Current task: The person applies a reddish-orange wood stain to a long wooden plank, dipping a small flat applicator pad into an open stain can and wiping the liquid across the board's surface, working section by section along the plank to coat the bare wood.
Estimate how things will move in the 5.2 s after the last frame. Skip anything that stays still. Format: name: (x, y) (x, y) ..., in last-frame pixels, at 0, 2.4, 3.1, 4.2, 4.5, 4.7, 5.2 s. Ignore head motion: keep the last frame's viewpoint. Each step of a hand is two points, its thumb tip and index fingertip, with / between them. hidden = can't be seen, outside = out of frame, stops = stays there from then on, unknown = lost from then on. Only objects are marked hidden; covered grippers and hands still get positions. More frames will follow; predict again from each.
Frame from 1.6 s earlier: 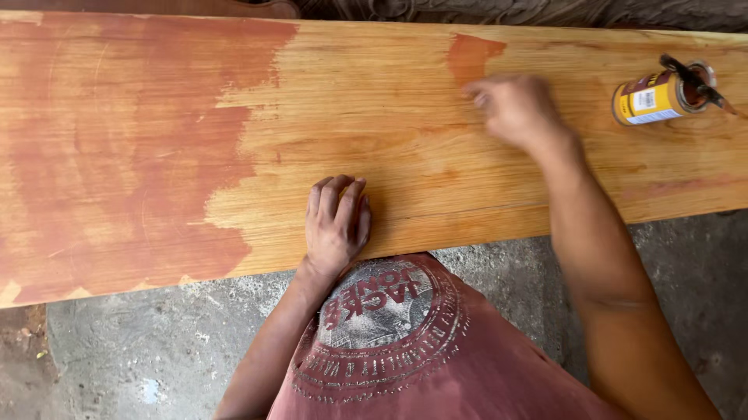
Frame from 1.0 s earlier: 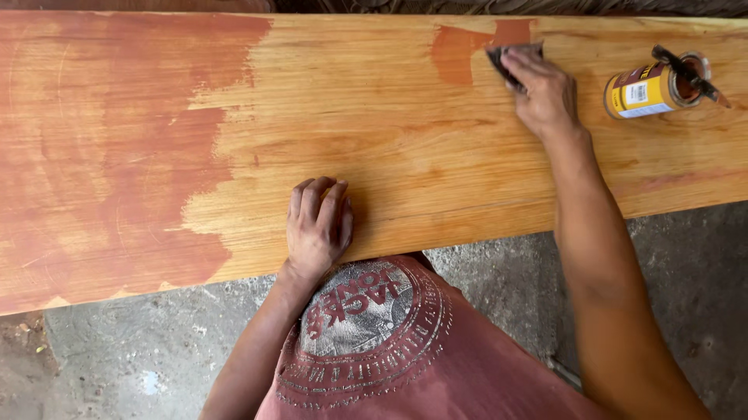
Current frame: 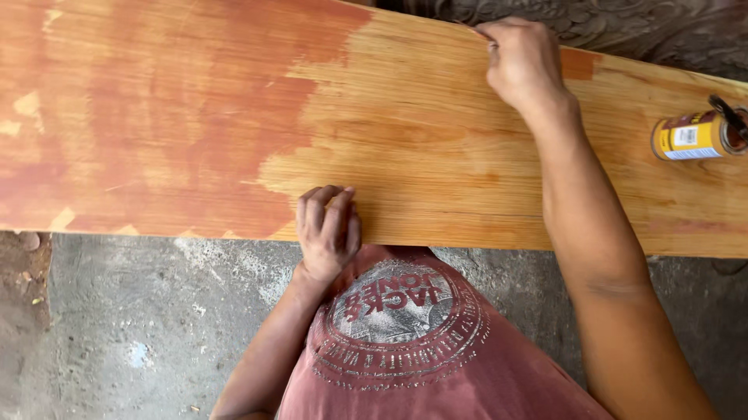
flat square metal applicator: (482, 31) (296, 57) (331, 220) (376, 219) (400, 186) (415, 222) (395, 221)
left hand: (350, 205)/(350, 186) (223, 178)/(192, 160) (235, 194)/(200, 165) (241, 197)/(206, 173) (230, 200)/(197, 169) (203, 226)/(187, 180) (318, 214)/(288, 185)
right hand: (491, 42)/(476, 27) (310, 63)/(299, 59) (340, 235)/(317, 224) (390, 230)/(368, 224) (415, 184)/(390, 182) (432, 233)/(399, 224) (402, 229)/(383, 216)

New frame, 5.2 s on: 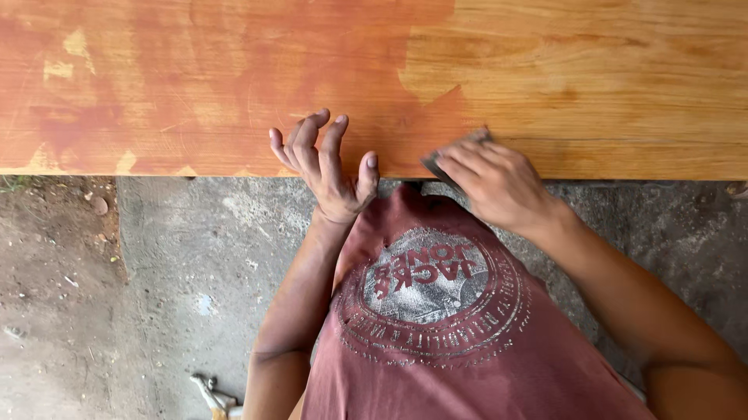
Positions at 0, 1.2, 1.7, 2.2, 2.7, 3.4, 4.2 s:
flat square metal applicator: (456, 159) (432, 44) (455, 43) (477, 42) (499, 41) outside outside
left hand: (373, 151)/(341, 119) (382, 141)/(352, 113) (380, 136)/(352, 110) (372, 139)/(348, 115) (364, 142)/(342, 118) (359, 134)/(339, 113) (364, 137)/(346, 117)
right hand: (464, 168)/(441, 155) (443, 61)/(433, 60) unknown

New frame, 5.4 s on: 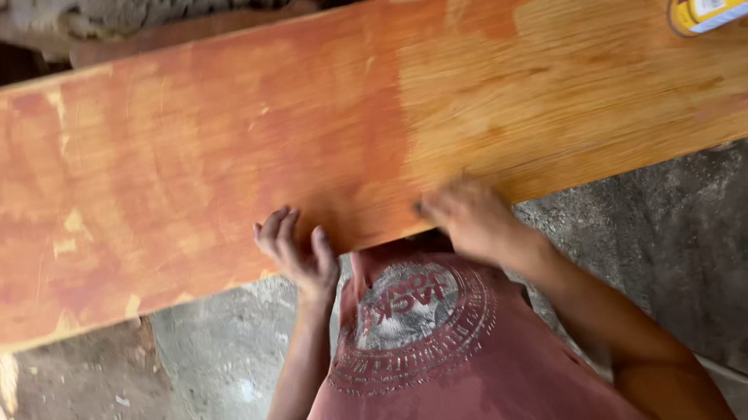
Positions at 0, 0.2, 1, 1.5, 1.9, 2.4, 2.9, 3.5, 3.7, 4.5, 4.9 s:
flat square metal applicator: (428, 207) (454, 212) (472, 181) (493, 182) (581, 117) (629, 70) (641, 23) (654, 11) (657, 12) outside (678, 28)
yellow and brown stain can: (708, 14) (708, 14) (705, 2) outside outside stops
left hand: (319, 225)/(295, 208) (384, 244)/(353, 203) (475, 211)/(470, 218) (493, 204)/(486, 211) (579, 136)/(569, 131) (615, 80)/(607, 80) (614, 40)/(616, 32) (628, 27)/(630, 22) (636, 25)/(633, 21) (682, 17)/(677, 13) (647, 44)/(646, 35)
right hand: (448, 201)/(431, 187) (476, 215)/(468, 210) (660, 28)/outside (709, 58)/(705, 48) outside outside outside outside outside outside outside

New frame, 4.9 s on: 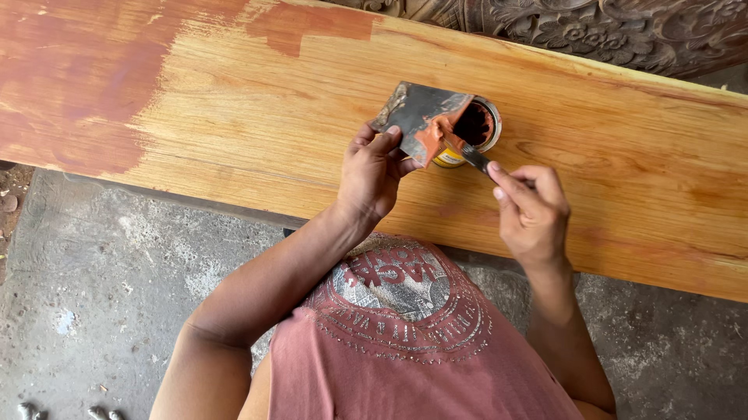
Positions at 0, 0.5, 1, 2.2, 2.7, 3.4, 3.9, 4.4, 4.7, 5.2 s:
flat square metal applicator: (422, 123) (339, 126) (328, 156) (380, 111) (360, 152) (367, 192) (402, 166) (384, 155) (450, 49) (542, 79)
yellow and brown stain can: (466, 133) (466, 133) (537, 124) (607, 137) stops
black-handled palette knife: (476, 157) (468, 113) (547, 104) hidden hidden hidden (571, 89) stops
left hand: (392, 124)/(396, 117) (315, 135)/(314, 131) (302, 160)/(303, 162) (225, 161)/(215, 146) (225, 184)/(214, 167) (225, 185)/(217, 169) (226, 187)/(218, 170) (227, 172)/(229, 169) (250, 170)/(250, 158) (249, 172)/(248, 158)
right hand: (500, 188)/(495, 166) (483, 139)/(485, 110) (514, 144)/(560, 88) (386, 114)/(390, 101) (376, 156)/(352, 133) (387, 179)/(369, 174) (415, 165)/(394, 151) (406, 143)/(385, 135) (466, 60)/(450, 46) (525, 84)/(532, 83)

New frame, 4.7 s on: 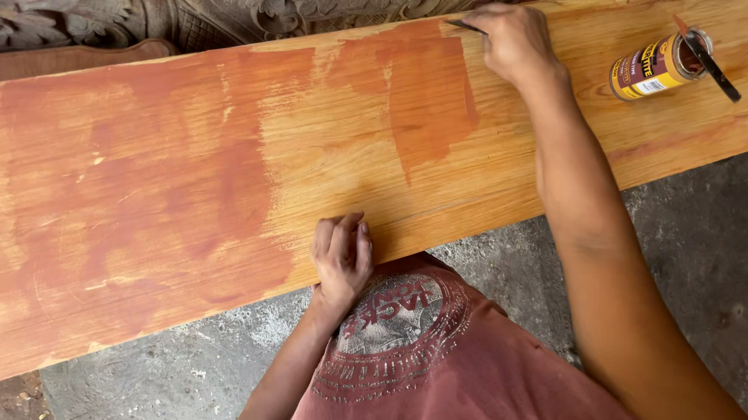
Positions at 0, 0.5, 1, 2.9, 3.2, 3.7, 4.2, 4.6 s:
flat square metal applicator: (467, 26) (550, 24) (388, 100) hidden (356, 263) (346, 247) (348, 167) (376, 251)
left hand: (360, 223)/(358, 212) (362, 225)/(362, 214) (362, 237)/(359, 227) (224, 263)/(207, 259) (228, 262)/(210, 259) (234, 282)/(222, 277) (226, 277)/(216, 271) (189, 294)/(168, 285)
right hand: (487, 32)/(468, 23) (535, 34)/(540, 30) (393, 99)/(380, 98) unknown

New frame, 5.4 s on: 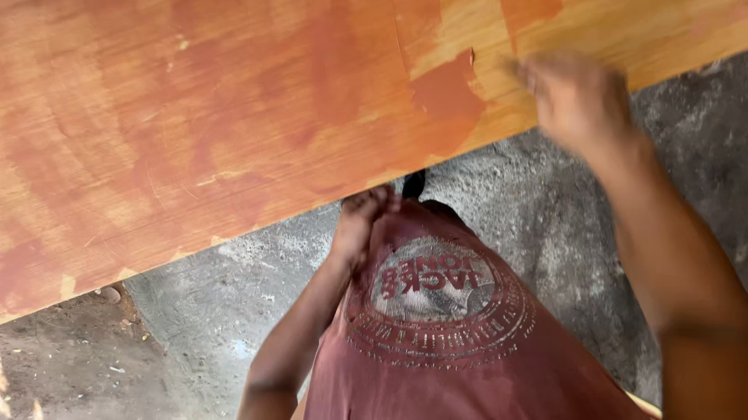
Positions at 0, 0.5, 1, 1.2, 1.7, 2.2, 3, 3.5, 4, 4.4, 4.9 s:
flat square metal applicator: (517, 70) (446, 73) (461, 90) outside (454, 33) (468, 63) (487, 106) (498, 64) (503, 31) (525, 91) outside
left hand: (377, 194)/(393, 189) (385, 215)/(390, 175) (390, 221)/(390, 172) (388, 216)/(389, 174) (386, 203)/(386, 171) (382, 203)/(374, 175) (385, 201)/(368, 163) (386, 203)/(371, 162) (395, 195)/(376, 159) (400, 191)/(387, 156) (408, 182)/(399, 152)
right hand: (530, 87)/(517, 81) (460, 86)/(440, 78) (472, 92)/(457, 90) (416, 21)/(412, 19) (461, 39)/(438, 30) unknown

